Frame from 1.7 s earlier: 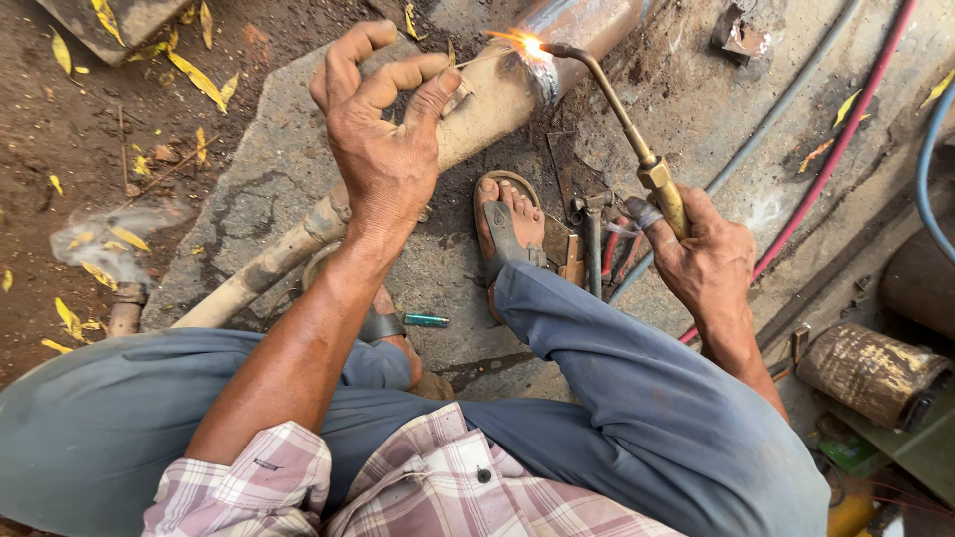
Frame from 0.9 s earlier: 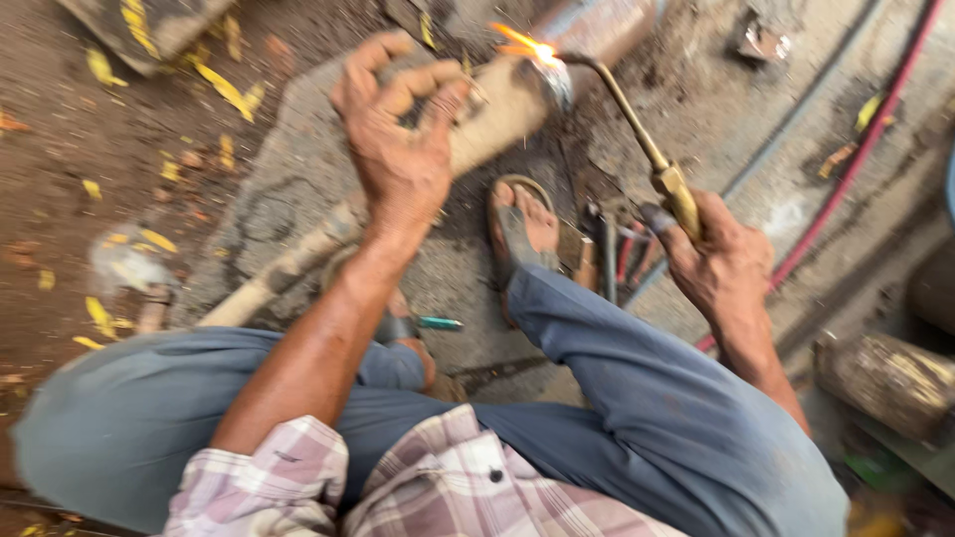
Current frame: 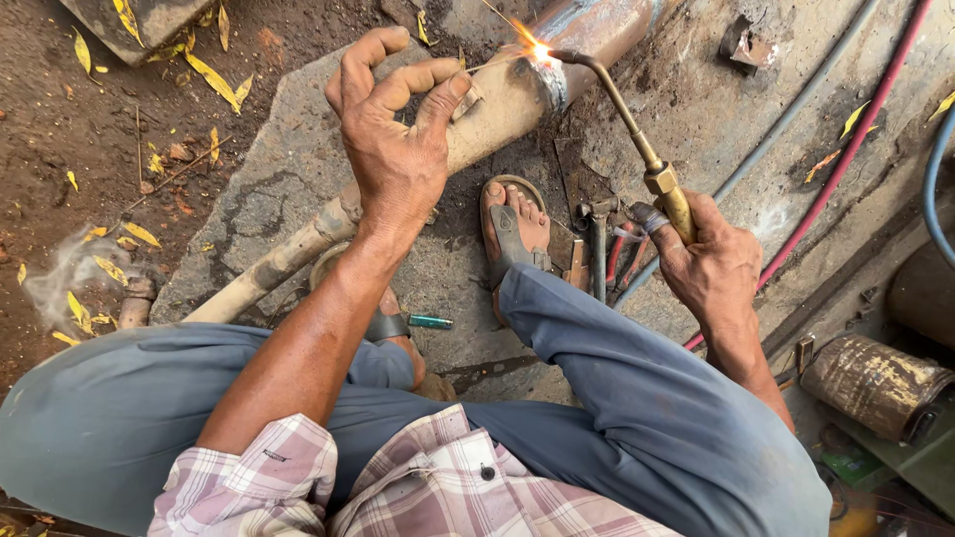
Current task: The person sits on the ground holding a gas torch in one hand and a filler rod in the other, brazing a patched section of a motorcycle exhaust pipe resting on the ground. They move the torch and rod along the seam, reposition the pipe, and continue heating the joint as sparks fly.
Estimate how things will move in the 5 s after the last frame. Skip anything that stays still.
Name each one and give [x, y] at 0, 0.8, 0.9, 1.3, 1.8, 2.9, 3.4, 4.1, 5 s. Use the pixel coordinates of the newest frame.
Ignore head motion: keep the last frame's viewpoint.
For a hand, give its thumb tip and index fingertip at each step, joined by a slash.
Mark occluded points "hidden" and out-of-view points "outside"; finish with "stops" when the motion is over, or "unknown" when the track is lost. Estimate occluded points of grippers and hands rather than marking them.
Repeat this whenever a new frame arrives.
brass gas welding torch: [657, 172] [658, 171] [659, 169] [658, 169] [658, 169] [655, 169] [655, 165] [654, 164] [717, 222]
thin metal filler rod: [483, 66] [482, 63] [482, 62] [483, 62] [480, 60] [477, 46] [461, 46] [395, 17] hidden
patched motorcycle exhaust pipe: [507, 100] [507, 100] [507, 100] [507, 100] [507, 100] [507, 100] [507, 100] [507, 100] [455, 103]
left hand: [468, 90]/[452, 74] [467, 86]/[451, 71] [466, 86]/[450, 70] [467, 87]/[451, 69] [466, 85]/[450, 69] [452, 73]/[437, 59] [444, 68]/[433, 60] [428, 80]/[420, 62] [343, 214]/[325, 179]
right hand: [647, 214]/[669, 196] [647, 215]/[671, 195] [648, 213]/[671, 194] [647, 214]/[672, 196] [646, 212]/[670, 192] [647, 212]/[669, 193] [648, 211]/[671, 191] [645, 207]/[670, 187] [678, 240]/[687, 235]

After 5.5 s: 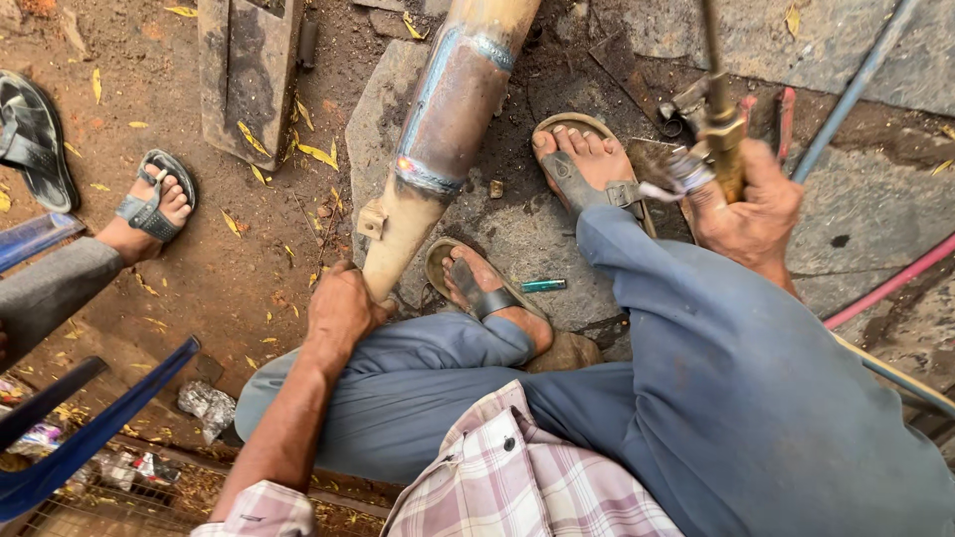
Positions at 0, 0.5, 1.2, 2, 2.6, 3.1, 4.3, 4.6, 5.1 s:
brass gas welding torch: [721, 119] [658, 135] [645, 122] [644, 124] [641, 124] [641, 122] [644, 120] stops
thin metal filler rod: hidden hidden [376, 43] [416, 38] [427, 42] [423, 42] stops
left hand: [395, 302]/[366, 274] [371, 314]/[353, 272] [328, 54]/[320, 37] [386, 59]/[378, 47] [398, 67]/[392, 63] stops
right hand: [680, 163]/[712, 146] [650, 194]/[673, 175] [653, 187]/[693, 187] [645, 183]/[666, 163] [648, 182]/[663, 150] [649, 180]/[658, 149] [652, 180]/[661, 145] [642, 175]/[659, 148] [636, 173]/[655, 148]

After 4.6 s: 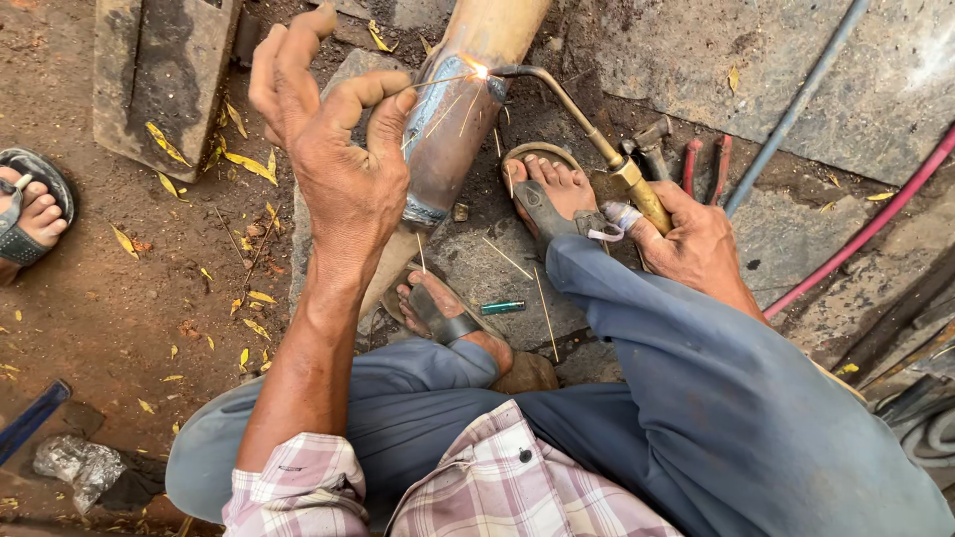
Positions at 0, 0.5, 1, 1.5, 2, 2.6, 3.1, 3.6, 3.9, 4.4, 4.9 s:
left hand: [409, 96]/[406, 96] [409, 103]/[403, 98] [407, 105]/[402, 94] [409, 97]/[405, 88] [410, 95]/[403, 86] [411, 95]/[406, 88] [414, 90]/[404, 83] [412, 90]/[407, 82] [418, 95]/[411, 85] [426, 100]/[419, 92] [431, 114]/[424, 100]

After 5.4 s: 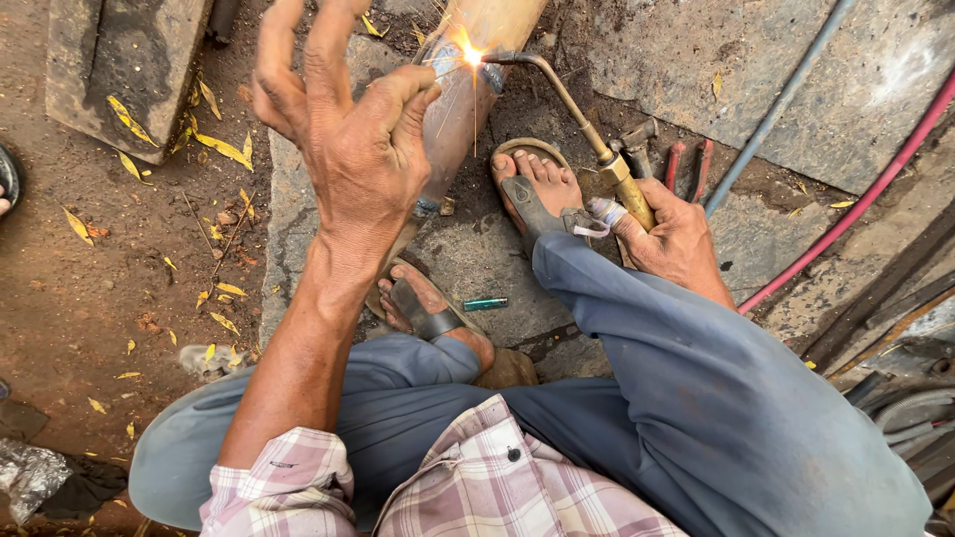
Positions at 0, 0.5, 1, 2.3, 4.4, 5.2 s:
thin metal filler rod: [449, 69] [446, 71] [447, 66] [458, 42] hidden [440, 32]
left hand: [434, 92]/[427, 87] [433, 93]/[426, 88] [422, 95]/[430, 87] [403, 46]/[425, 33] unknown

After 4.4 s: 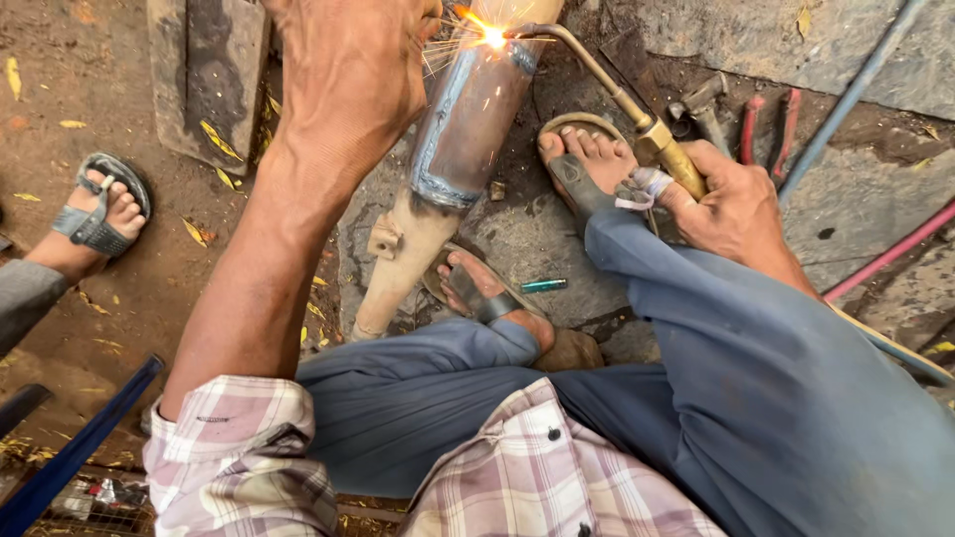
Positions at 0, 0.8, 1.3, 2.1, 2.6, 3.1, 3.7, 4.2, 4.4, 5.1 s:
thin metal filler rod: hidden [457, 20] [457, 19] [456, 18] [449, 7] [414, 15] [339, 145] [350, 132] [351, 129] [325, 133]

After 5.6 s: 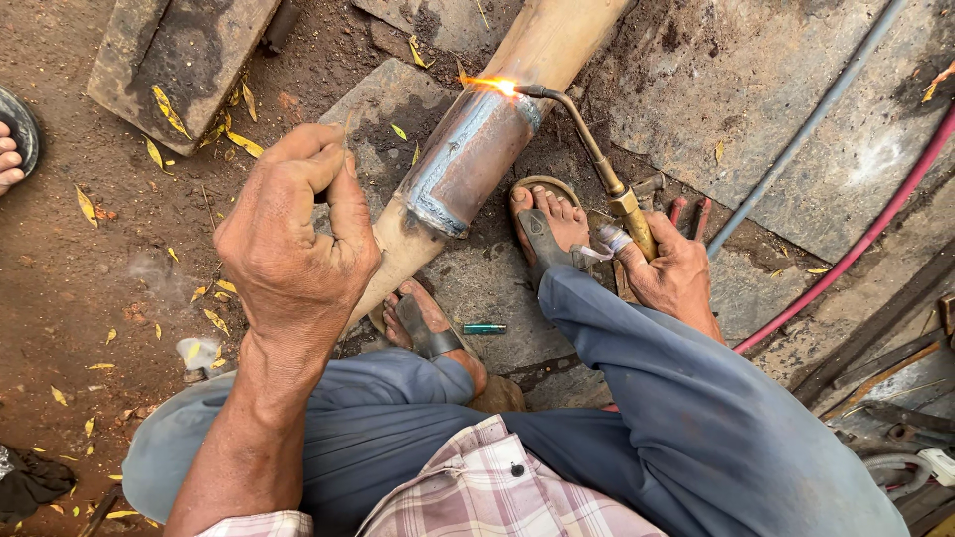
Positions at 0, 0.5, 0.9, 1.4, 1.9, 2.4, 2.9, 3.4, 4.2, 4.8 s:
brass gas welding torch: [621, 197] [622, 195] [621, 193] [658, 192] [754, 210] [700, 268] [678, 271] [645, 248] [608, 234] [608, 233]
thin metal filler rod: [351, 130] [303, 112] [272, 104] hidden hidden hidden hidden hidden hidden hidden
patched motorcycle exhaust pipe: [404, 242] [404, 242] [404, 242] [404, 242] [399, 242] [430, 271] [423, 269] [422, 262] stops
left hand: [349, 154]/[336, 164] [326, 165]/[323, 162] [329, 177]/[316, 148] [336, 226]/[289, 169] [356, 326]/[328, 301] [398, 341]/[376, 314] [397, 341]/[375, 311] [406, 334]/[381, 298] [422, 328]/[391, 291] [415, 332]/[384, 297]
right hand: [614, 240]/[629, 218] [614, 239]/[630, 219] [614, 237]/[631, 219] [642, 227]/[653, 209] [703, 224]/[722, 213] [664, 279]/[684, 268] [649, 288]/[668, 275] [623, 273]/[635, 264] [599, 267]/[609, 259] [598, 267]/[608, 257]

